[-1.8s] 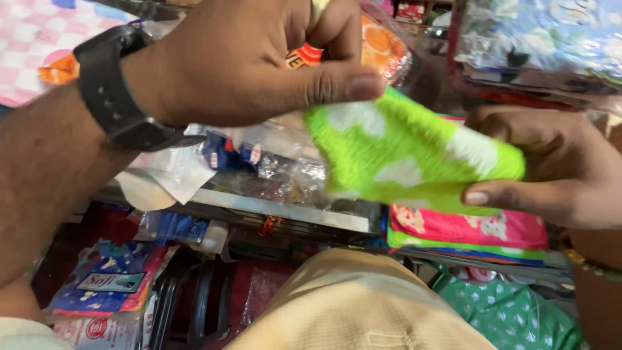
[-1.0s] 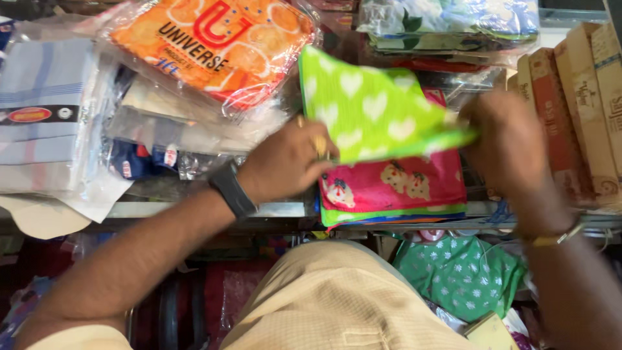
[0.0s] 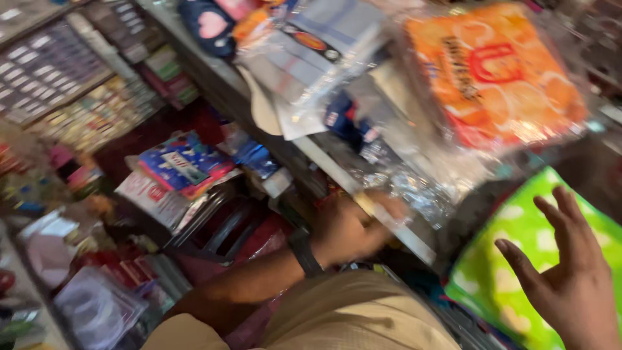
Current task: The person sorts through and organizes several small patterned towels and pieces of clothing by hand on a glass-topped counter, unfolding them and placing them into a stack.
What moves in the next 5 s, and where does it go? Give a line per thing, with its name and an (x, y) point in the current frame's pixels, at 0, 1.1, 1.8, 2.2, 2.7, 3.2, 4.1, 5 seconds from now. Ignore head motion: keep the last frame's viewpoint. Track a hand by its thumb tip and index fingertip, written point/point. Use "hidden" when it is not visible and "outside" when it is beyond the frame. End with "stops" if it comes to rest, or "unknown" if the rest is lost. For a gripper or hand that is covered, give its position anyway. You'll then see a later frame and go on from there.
packet of blue-grey handkerchiefs: (311, 44) (430, 11) (439, 6) (438, 9) (443, 9) (444, 8) (443, 7) (444, 13)
pink and white cloth: hidden (292, 58) (369, 91) (374, 107) stops
small orange patterned cloth: hidden (274, 46) (274, 46) (360, 75) (332, 80) stops
navy cloth with heart and cat: (207, 24) (207, 24) (207, 24) (207, 24) (207, 24) (207, 24) (246, 22) (244, 33)
left hand: (391, 224)/(392, 213) (327, 93)/(301, 66) (412, 118)/(409, 111) (341, 51)/(331, 53) (337, 23)/(347, 5) outside (248, 11)/(243, 1) outside
right hand: (497, 247)/(535, 201) (443, 32)/(437, 23) (476, 46)/(454, 42) (473, 43)/(458, 33) (471, 49)/(458, 38) (474, 49)/(461, 39) (477, 49)/(467, 34) (471, 52)/(468, 31)

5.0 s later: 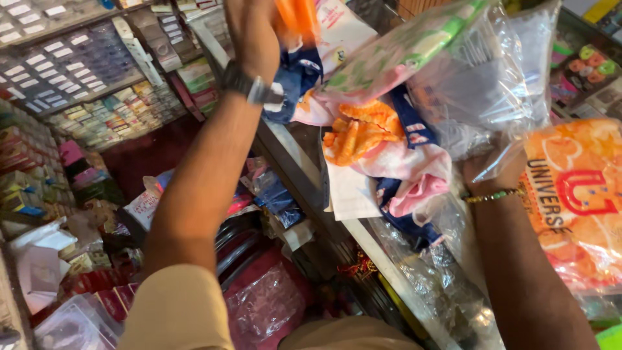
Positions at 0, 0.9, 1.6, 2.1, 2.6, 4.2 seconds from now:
green towel with white hearts: (608, 337) (608, 337) (608, 337) (608, 337) outside outside
orange towel with white rings: (296, 19) (237, 52) (447, 249) (442, 129) (526, 192) (526, 192)
packet of blue-grey handkerchiefs: (481, 87) (408, 96) (380, 95) stops
left hand: (306, 15)/outside (213, 87)/(187, 52) (415, 260)/(424, 233) (423, 244)/(423, 211) outside outside
right hand: (502, 129)/(500, 106) (380, 134)/(395, 89) (443, 245)/(449, 211) (406, 191)/(448, 143) outside outside

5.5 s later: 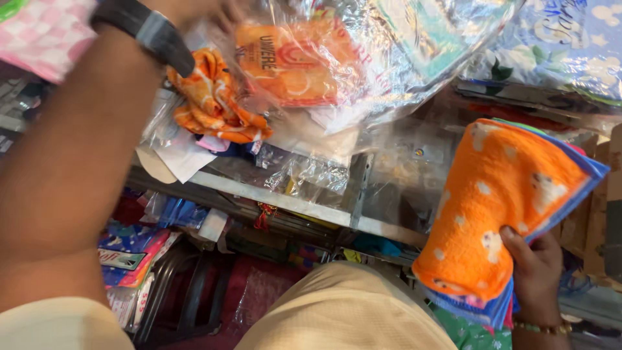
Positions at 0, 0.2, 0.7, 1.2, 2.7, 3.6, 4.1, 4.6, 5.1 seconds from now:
green towel with white hearts: (535, 132) (561, 129) (563, 154) (423, 121) (452, 184) (449, 179) (451, 170) (455, 185) (428, 181)
stack of colourful teddy-print towels: (496, 214) (507, 213) (546, 251) (423, 214) (458, 229) (417, 217) (431, 223) (408, 242) (418, 252)
clear Sofi plastic bag: hidden (367, 75) (365, 109) (391, 104) (459, 210) (449, 190) (457, 191) (446, 195) (430, 193)
right hand: (507, 234)/(506, 219) (520, 242)/(522, 230) (485, 222)/(494, 200) (388, 206)/(389, 175) (489, 255)/(494, 225) (494, 198)/(484, 178) (445, 171)/(448, 153) (386, 218)/(385, 179) (454, 213)/(461, 181)

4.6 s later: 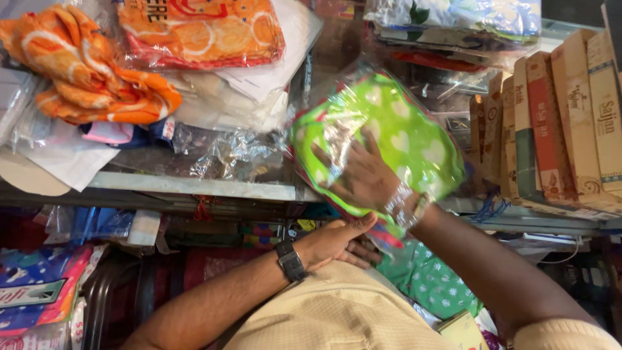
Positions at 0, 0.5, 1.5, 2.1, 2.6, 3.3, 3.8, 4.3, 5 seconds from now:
green towel with white hearts: (379, 141) (354, 142) (348, 123) (336, 119) (356, 123) (333, 124) (326, 134) (322, 134) (327, 132)
stack of colourful teddy-print towels: (350, 204) (362, 211) (321, 177) (283, 155) (309, 167) (307, 195) (260, 174) (259, 111) (261, 182)
clear Sofi plastic bag: (377, 151) (363, 151) (353, 140) (340, 139) (358, 139) (339, 142) (327, 139) (323, 139) (329, 138)
left hand: (370, 216)/(386, 228) (371, 228)/(378, 237) (363, 218)/(365, 217) (339, 247)/(334, 263) (330, 178)/(287, 136) (291, 232)/(298, 231) (276, 197)/(275, 196) (282, 193)/(278, 192) (353, 211)/(348, 205)
right hand: (325, 185)/(317, 146) (387, 166)/(389, 134) (359, 201)/(362, 165) (326, 204)/(311, 163) (386, 214)/(402, 180) (400, 215)/(395, 200) (371, 229)/(366, 190) (362, 206)/(366, 206) (374, 204)/(370, 196)

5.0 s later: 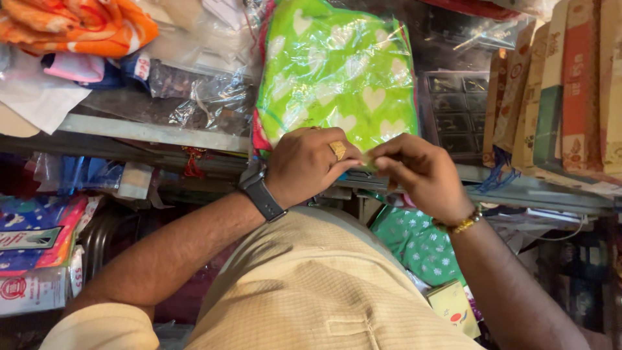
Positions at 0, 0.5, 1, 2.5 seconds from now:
stack of colourful teddy-print towels: (259, 131) (259, 131) (262, 135) (264, 49)
left hand: (357, 169)/(352, 163) (355, 162)/(349, 159) (354, 170)/(352, 160) (267, 140)/(263, 155)
right hand: (381, 164)/(377, 155) (368, 171)/(379, 166) (367, 179)/(377, 156) (342, 201)/(349, 154)

